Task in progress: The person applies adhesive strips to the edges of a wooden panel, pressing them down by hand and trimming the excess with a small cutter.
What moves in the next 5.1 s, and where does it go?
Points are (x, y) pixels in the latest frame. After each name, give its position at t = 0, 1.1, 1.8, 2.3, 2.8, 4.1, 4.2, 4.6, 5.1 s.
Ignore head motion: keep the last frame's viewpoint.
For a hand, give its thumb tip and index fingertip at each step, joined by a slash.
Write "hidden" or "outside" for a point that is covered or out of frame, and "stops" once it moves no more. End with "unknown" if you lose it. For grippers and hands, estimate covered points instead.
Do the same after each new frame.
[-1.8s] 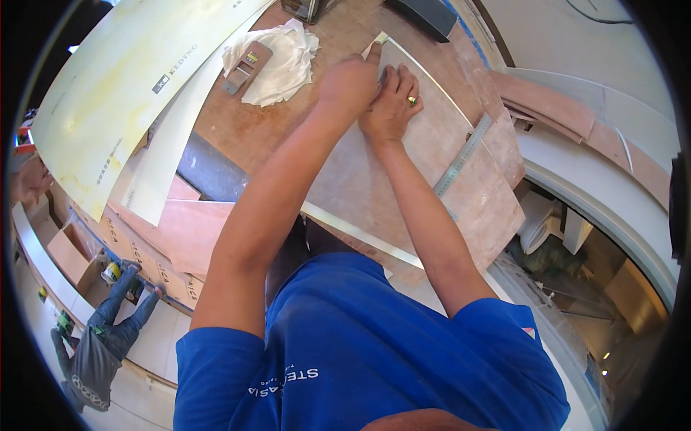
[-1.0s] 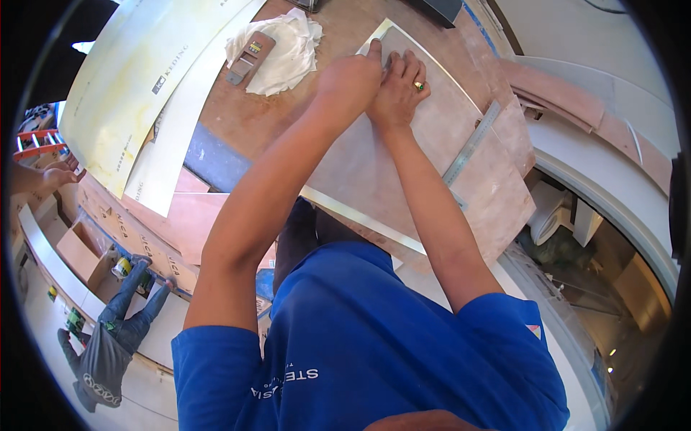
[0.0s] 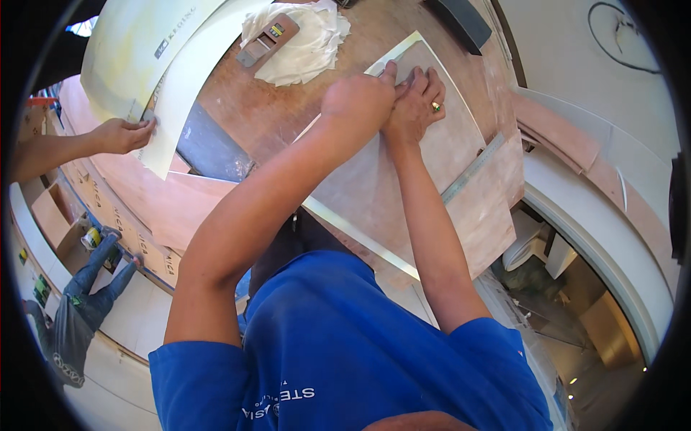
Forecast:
metal utility cutter: (388, 67) (354, 101) (316, 131) (319, 134) (297, 159) (200, 272) (192, 275) (222, 216) (253, 154)
wooden panel with pale edging: (399, 157) (390, 170) (390, 174) (386, 181) (383, 185) (373, 186) (378, 193) (379, 196) (383, 197)
left hand: (375, 99)/(384, 66) (339, 132)/(356, 96) (305, 162)/(321, 124) (311, 163)/(325, 127) (290, 190)/(302, 151) (205, 293)/(204, 263) (193, 305)/(187, 276) (231, 234)/(231, 223) (281, 164)/(274, 163)
right hand: (401, 86)/(417, 71) (405, 84)/(421, 70) (406, 85)/(421, 69) (379, 93)/(399, 74) (376, 98)/(396, 79) (358, 110)/(377, 87) (360, 115)/(379, 93) (309, 145)/(308, 116) (320, 165)/(319, 121)

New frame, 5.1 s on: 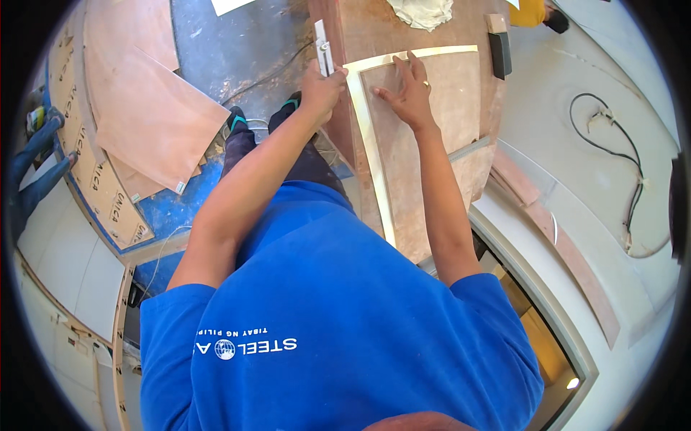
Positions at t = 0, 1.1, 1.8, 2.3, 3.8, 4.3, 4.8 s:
metal utility cutter: (324, 51) (355, 65) (330, 49) (318, 53) (454, 45) (463, 47) (459, 49)
wooden panel with pale edging: (423, 130) (429, 122) (423, 121) (417, 122) (428, 120) (431, 121) (434, 117)
left hand: (345, 71)/(337, 68) (344, 79)/(351, 63) (343, 72)/(334, 65) (329, 81)/(322, 75) (438, 64)/(453, 41) (455, 63)/(454, 48) (452, 64)/(450, 53)
right hand: (375, 89)/(396, 58) (422, 70)/(439, 63) (417, 71)/(431, 60) (376, 78)/(393, 63) (435, 65)/(452, 62) (428, 62)/(454, 61) (431, 60)/(453, 51)

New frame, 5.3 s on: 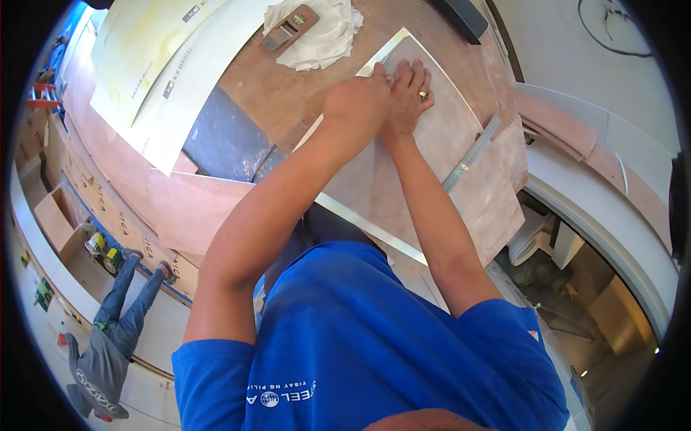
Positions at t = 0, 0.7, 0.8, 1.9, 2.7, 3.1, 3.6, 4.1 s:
metal utility cutter: (377, 67) (347, 99) (348, 100) (321, 137) (300, 165) (270, 181) (242, 198) (263, 155)
wooden panel with pale edging: (399, 151) (400, 155) (401, 154) (402, 164) (401, 164) (396, 163) (395, 169) (398, 169)
left hand: (378, 94)/(372, 70) (343, 129)/(348, 96) (343, 128)/(349, 95) (319, 166)/(326, 129) (299, 192)/(305, 154) (252, 251)/(252, 218) (257, 210)/(258, 207) (292, 162)/(285, 161)
right hand: (385, 81)/(404, 64) (389, 78)/(407, 62) (389, 78)/(407, 62) (370, 80)/(396, 62) (366, 78)/(395, 60) (365, 79)/(392, 61) (340, 102)/(358, 69) (318, 177)/(319, 131)

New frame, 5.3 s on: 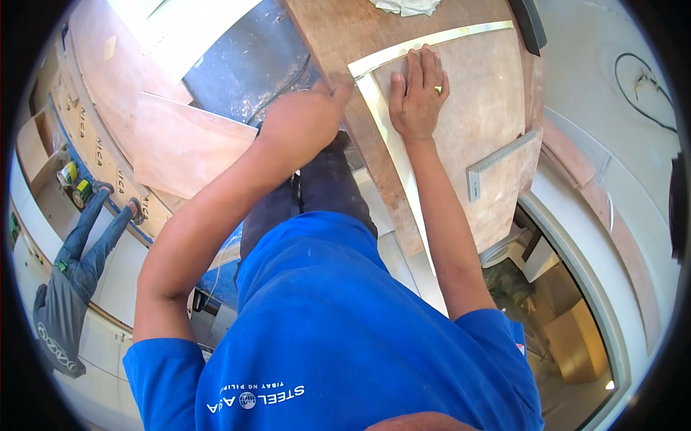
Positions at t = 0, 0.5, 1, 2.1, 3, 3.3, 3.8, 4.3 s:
metal utility cutter: (352, 81) (349, 82) (324, 94) (304, 107) (337, 84) (345, 86) (333, 89) (352, 71)
left hand: (322, 109)/(341, 81) (328, 99)/(328, 92) (298, 111)/(300, 101) (308, 123)/(299, 123) (308, 113)/(344, 81) (312, 116)/(346, 85) (294, 123)/(330, 87) (313, 110)/(344, 77)
right hand: (397, 76)/(411, 54) (400, 76)/(416, 53) (396, 75)/(413, 51) (374, 86)/(361, 54) (372, 79)/(386, 43) (383, 77)/(392, 43) (385, 72)/(390, 43) (385, 73)/(398, 42)

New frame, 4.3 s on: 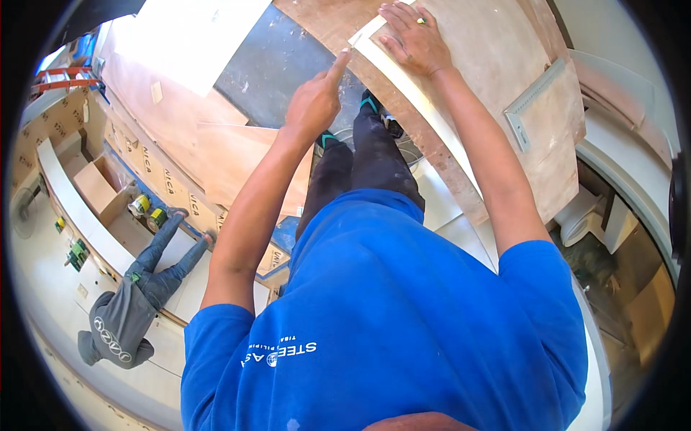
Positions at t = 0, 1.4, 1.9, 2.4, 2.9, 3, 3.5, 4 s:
wooden panel with pale edging: (475, 75) (476, 86) (477, 88) stops

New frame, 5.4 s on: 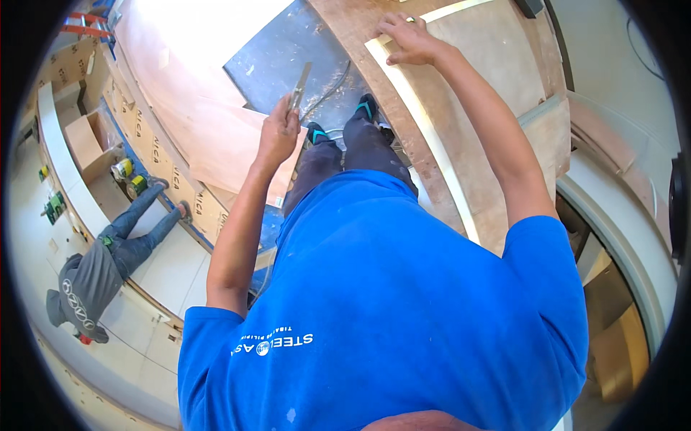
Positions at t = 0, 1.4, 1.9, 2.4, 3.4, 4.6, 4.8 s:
metal utility cutter: (299, 88) outside outside outside (472, 7) (440, 18) (441, 16)
left hand: (296, 109)/(295, 95) (460, 16)/outside (476, 8)/outside (475, 8)/outside (470, 24)/(469, 8) (423, 35)/(436, 16) (419, 38)/(434, 19)
right hand: (392, 60)/(376, 35) (459, 39)/(479, 29) (455, 40)/(474, 30) (454, 41)/(474, 28) (448, 40)/(474, 28) (457, 36)/(476, 27) (458, 39)/(477, 29)

